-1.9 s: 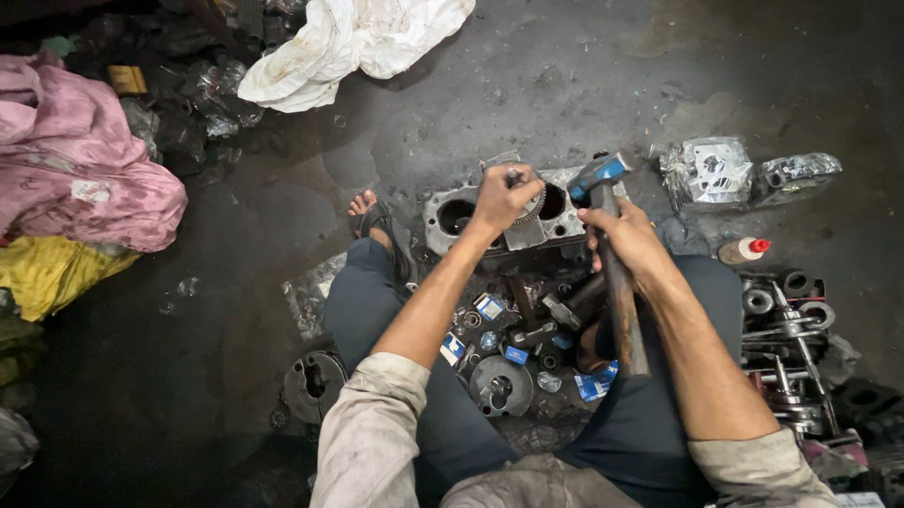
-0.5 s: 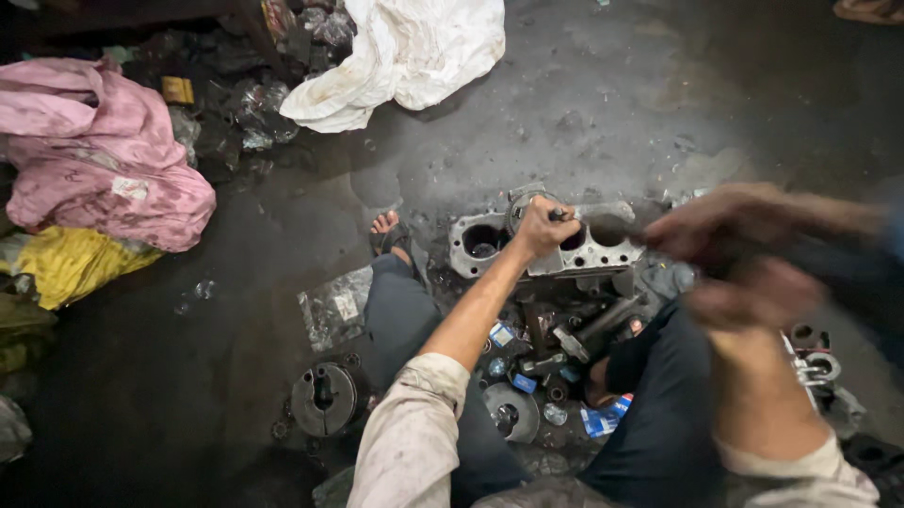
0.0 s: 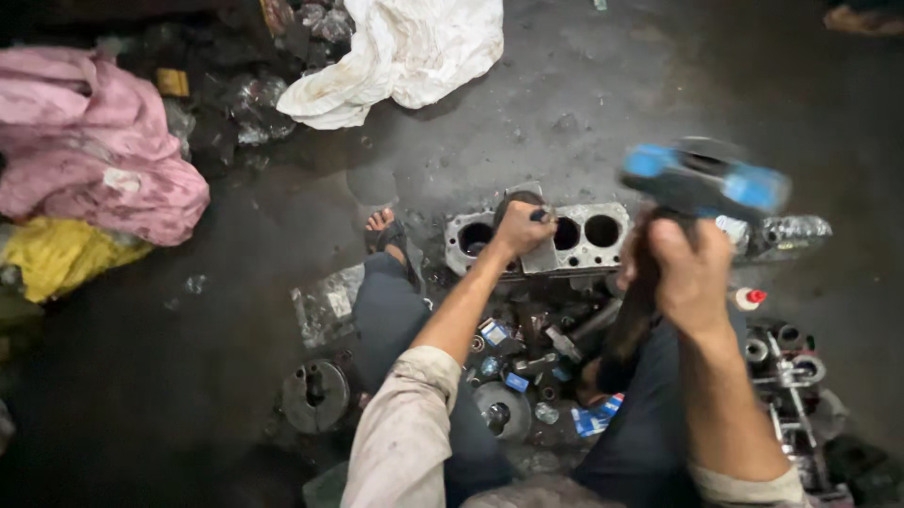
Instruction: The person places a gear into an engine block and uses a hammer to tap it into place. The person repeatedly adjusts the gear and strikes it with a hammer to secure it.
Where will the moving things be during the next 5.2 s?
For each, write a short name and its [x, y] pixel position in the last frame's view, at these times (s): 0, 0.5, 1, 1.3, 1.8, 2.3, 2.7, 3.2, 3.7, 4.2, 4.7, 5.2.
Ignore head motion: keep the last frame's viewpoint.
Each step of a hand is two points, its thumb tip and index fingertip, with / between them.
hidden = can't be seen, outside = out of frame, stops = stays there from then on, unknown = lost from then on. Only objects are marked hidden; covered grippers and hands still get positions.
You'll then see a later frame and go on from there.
blue-headed hammer with wooden handle: [667, 233] [648, 270] [647, 271] [643, 278] [636, 277] [631, 279] [631, 279] [630, 282] [629, 285] [630, 287] [630, 289] [622, 285]
blue-handled screwdriver: [537, 217] [488, 214] [479, 193] [488, 191] [488, 195] [488, 201] [490, 200] [496, 196] [502, 192] [509, 187] [522, 195] [534, 202]
left hand: [556, 223]/[545, 225] [511, 223]/[493, 208] [515, 198]/[484, 190] [521, 199]/[492, 189] [522, 208]/[487, 191] [525, 211]/[490, 182] [522, 211]/[494, 179] [522, 211]/[489, 180] [524, 206]/[488, 179] [534, 181]/[524, 200] [548, 188]/[541, 209] [561, 201]/[546, 217]
right hand: [658, 226]/[642, 225] [655, 219]/[647, 235] [643, 217]/[640, 231] [637, 222]/[633, 235] [626, 220]/[625, 236] [616, 222]/[616, 237] [611, 224]/[614, 238] [609, 228]/[610, 243] [609, 229]/[608, 246] [609, 233]/[610, 249] [609, 236]/[607, 252] [596, 235]/[597, 241]

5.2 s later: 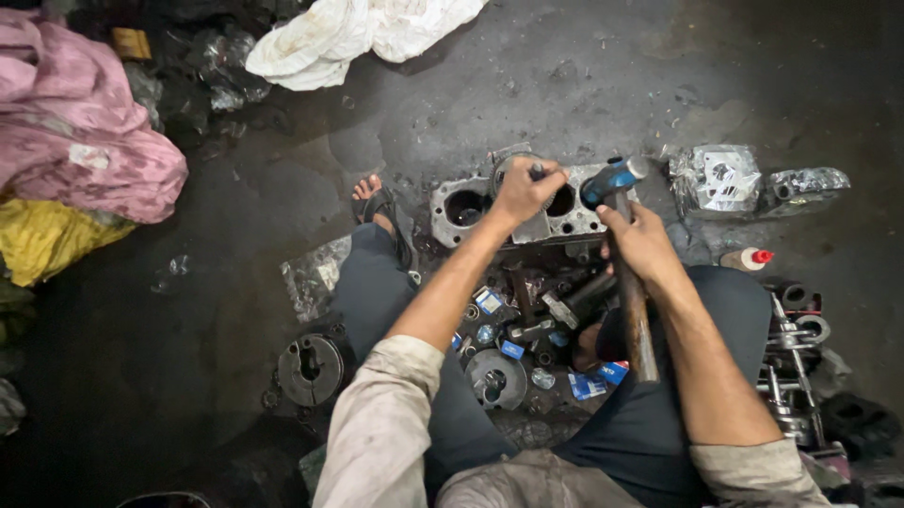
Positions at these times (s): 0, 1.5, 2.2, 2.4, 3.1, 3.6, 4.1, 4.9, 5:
blue-headed hammer with wooden handle: [626, 261] [651, 250] [631, 259] [625, 256] [625, 263] [620, 266] [614, 266] stops
round toothed steel gear: [523, 185] [523, 185] [536, 165] [535, 160] [534, 165] [519, 163] stops
blue-handled screwdriver: [535, 174] [497, 159] [497, 173] [496, 169] [494, 167] [512, 155] [516, 157] stops
left hand: [564, 172]/[548, 189] [518, 154]/[504, 155] [529, 165]/[512, 139] [526, 163]/[507, 140] [528, 160]/[509, 136] [537, 155]/[529, 174] [541, 160]/[532, 180] stops
right hand: [600, 209]/[601, 215] [656, 196]/[650, 210] [617, 204]/[617, 216] [607, 206]/[609, 220] [605, 214]/[607, 230] [598, 216]/[603, 230] [589, 219]/[594, 231] [585, 217]/[587, 235] [584, 218]/[587, 237]

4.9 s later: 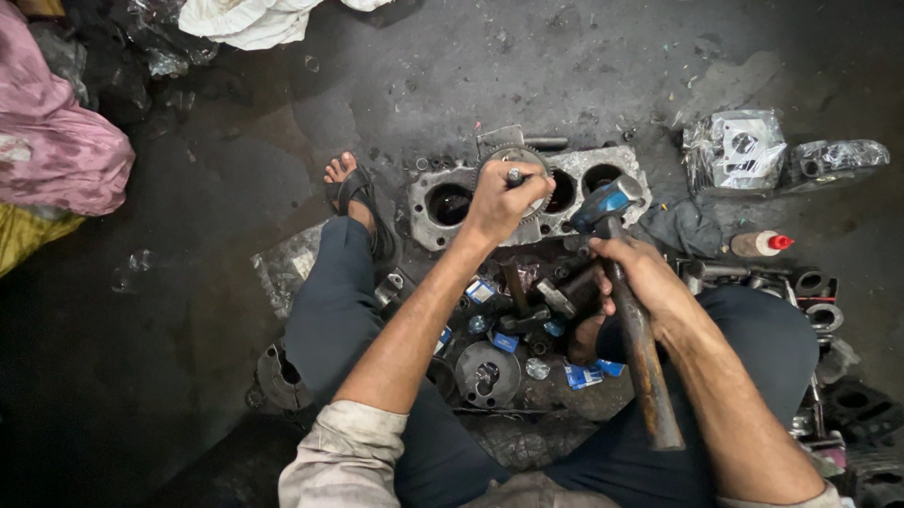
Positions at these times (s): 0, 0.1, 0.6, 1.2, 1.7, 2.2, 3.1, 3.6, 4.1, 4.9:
blue-headed hammer with wooden handle: [630, 302] [629, 301] [627, 302] [630, 303] [619, 294] [819, 310] [601, 247] [637, 260] [638, 263] [630, 265]
round toothed steel gear: [516, 182] [516, 182] [516, 182] [516, 182] [516, 182] [516, 182] [482, 195] [490, 177] [493, 178] [487, 189]
blue-handled screwdriver: [514, 178] [513, 179] [515, 178] [518, 183] [518, 185] [517, 192] [466, 147] [451, 172] [449, 179] [469, 155]
left hand: [546, 181]/[538, 202] [546, 180]/[532, 204] [548, 181]/[546, 197] [553, 187]/[544, 198] [549, 184]/[521, 203] [543, 197]/[517, 208] [497, 148]/[486, 155] [488, 174]/[456, 153] [491, 174]/[454, 139] [496, 154]/[496, 172]
right hand: [597, 242]/[599, 262] [596, 243]/[600, 264] [593, 245]/[595, 261] [594, 244]/[597, 260] [581, 244]/[587, 243] [666, 289]/[662, 261] [595, 190]/[596, 205] [623, 192]/[618, 212] [622, 196]/[616, 215] [601, 205]/[601, 227]

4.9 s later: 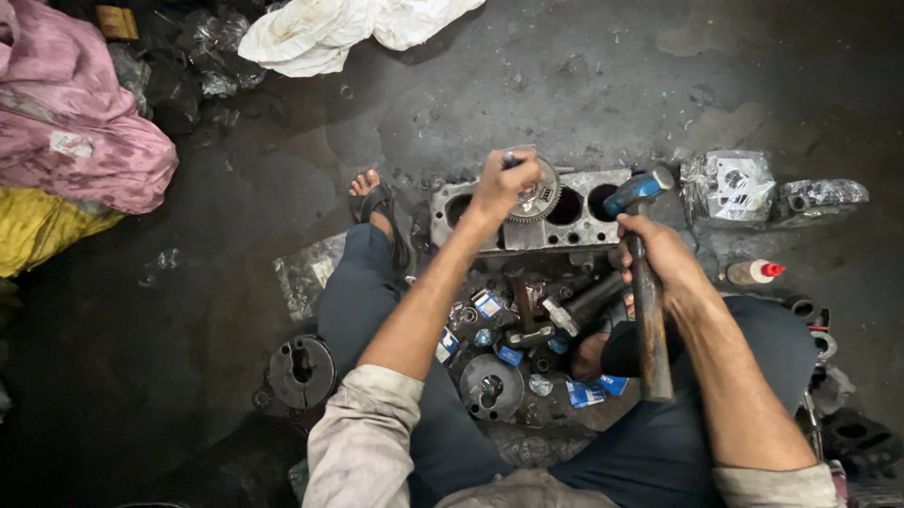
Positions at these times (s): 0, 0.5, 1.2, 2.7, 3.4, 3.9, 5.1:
blue-headed hammer with wooden handle: [644, 274] [639, 276] [637, 275] [637, 259] [599, 256] [580, 239] [580, 239]
blue-handled screwdriver: [510, 164] [526, 177] [535, 181] [532, 179] [479, 165] [485, 188] [407, 161]
left hand: [533, 165]/[531, 181] [551, 182]/[543, 195] [558, 187]/[550, 197] [554, 188]/[534, 199] [493, 149]/[480, 167] [474, 166]/[467, 187] [377, 119]/[381, 140]
right hand: [623, 217]/[621, 237] [617, 219]/[618, 241] [612, 217]/[614, 240] [626, 207]/[626, 219] [568, 207]/[587, 169] [544, 223]/[576, 144] [472, 243]/[447, 204]

